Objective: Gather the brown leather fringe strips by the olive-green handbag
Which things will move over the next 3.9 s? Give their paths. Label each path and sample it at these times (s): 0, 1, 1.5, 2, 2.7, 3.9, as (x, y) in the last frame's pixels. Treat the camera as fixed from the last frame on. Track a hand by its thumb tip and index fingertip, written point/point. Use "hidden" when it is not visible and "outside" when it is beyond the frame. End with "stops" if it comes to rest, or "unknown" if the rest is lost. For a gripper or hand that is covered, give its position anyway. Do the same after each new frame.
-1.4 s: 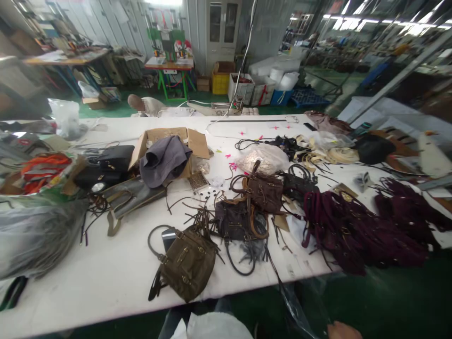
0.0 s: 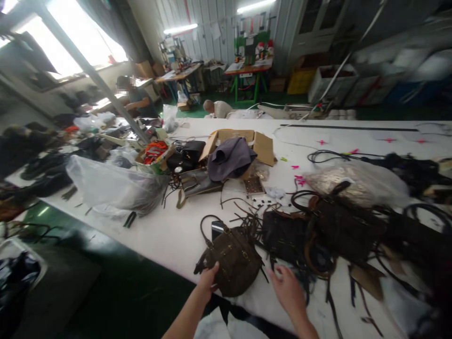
olive-green handbag: hidden (181, 246) (178, 253) (187, 259) (198, 276) (221, 271)
right hand: (275, 273)/(278, 270) (255, 240)/(258, 240) (237, 242)/(245, 235) (254, 238)/(258, 239) (256, 253)/(252, 253) (221, 270)/(220, 274)

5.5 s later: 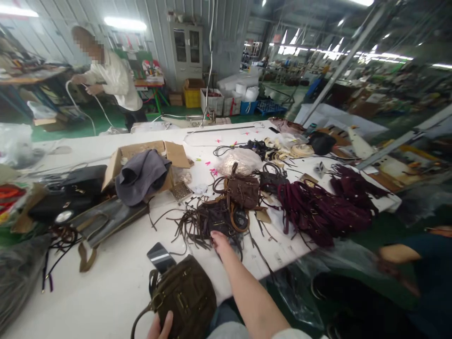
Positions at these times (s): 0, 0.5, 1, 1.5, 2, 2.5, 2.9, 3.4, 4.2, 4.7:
olive-green handbag: (182, 302) (184, 298) (187, 294) (191, 288) (199, 277) (217, 256) (219, 255) (221, 256) (219, 252) (208, 245)
dark gray handbag: (216, 218) (214, 208) (226, 175) (226, 185) stops
right hand: (210, 228)/(210, 233) (212, 210)/(213, 212) (229, 184)/(231, 184) (225, 244)/(226, 245) (210, 216)/(208, 217) (213, 194)/(214, 196) (209, 195)/(211, 196) (211, 197)/(210, 199) (207, 191)/(206, 193) (187, 243)/(185, 247)

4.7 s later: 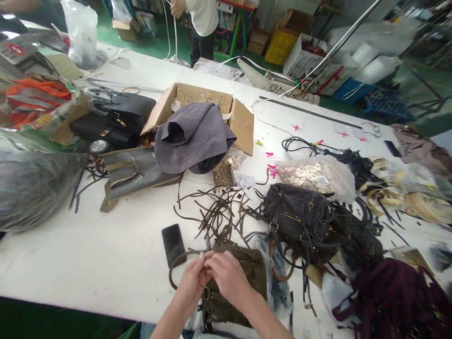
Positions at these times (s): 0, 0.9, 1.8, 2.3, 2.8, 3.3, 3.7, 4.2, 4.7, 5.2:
bunch of brown leather fringe strips: (220, 211) (217, 212) (233, 211) (236, 200) (236, 202) (236, 200) (237, 203) stops
left hand: (205, 254)/(214, 256) (210, 271)/(214, 269) (206, 270)/(211, 270) (204, 274)/(208, 270) (208, 276)/(211, 271) (210, 279)/(213, 274) (204, 265)/(210, 262) (227, 225)/(230, 228) (230, 220)/(234, 219) (221, 209)/(224, 206)
right hand: (211, 270)/(207, 273) (219, 219)/(207, 213) (240, 203)/(238, 207) (232, 221)/(232, 218) (231, 224)/(228, 223) (227, 221)/(226, 223) (240, 216)/(238, 218) (244, 209)/(241, 210) (241, 209)/(239, 211) (242, 213)/(240, 214)

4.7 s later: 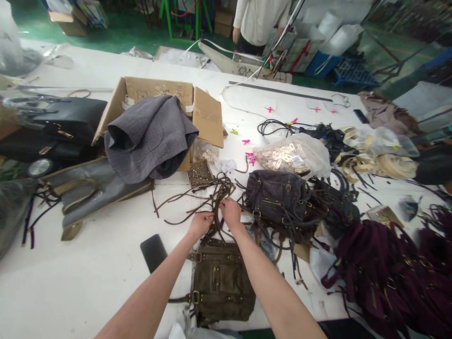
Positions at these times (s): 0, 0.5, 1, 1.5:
left hand: (211, 218)/(216, 216) (201, 208)/(204, 205) (200, 204)/(200, 203) (195, 222)/(199, 222)
right hand: (222, 205)/(220, 206) (224, 208)/(222, 209) (236, 204)/(234, 206) (244, 211)/(243, 215)

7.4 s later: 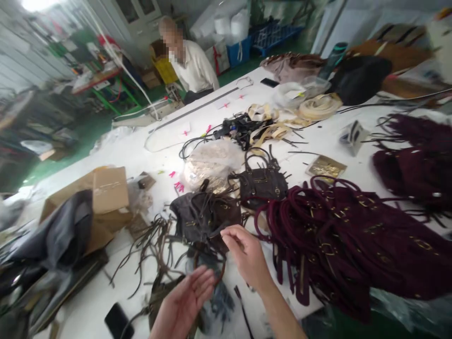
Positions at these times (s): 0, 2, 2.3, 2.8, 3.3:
left hand: (192, 279)/(203, 271) outside outside outside outside
right hand: (224, 238)/(219, 239) outside outside outside outside

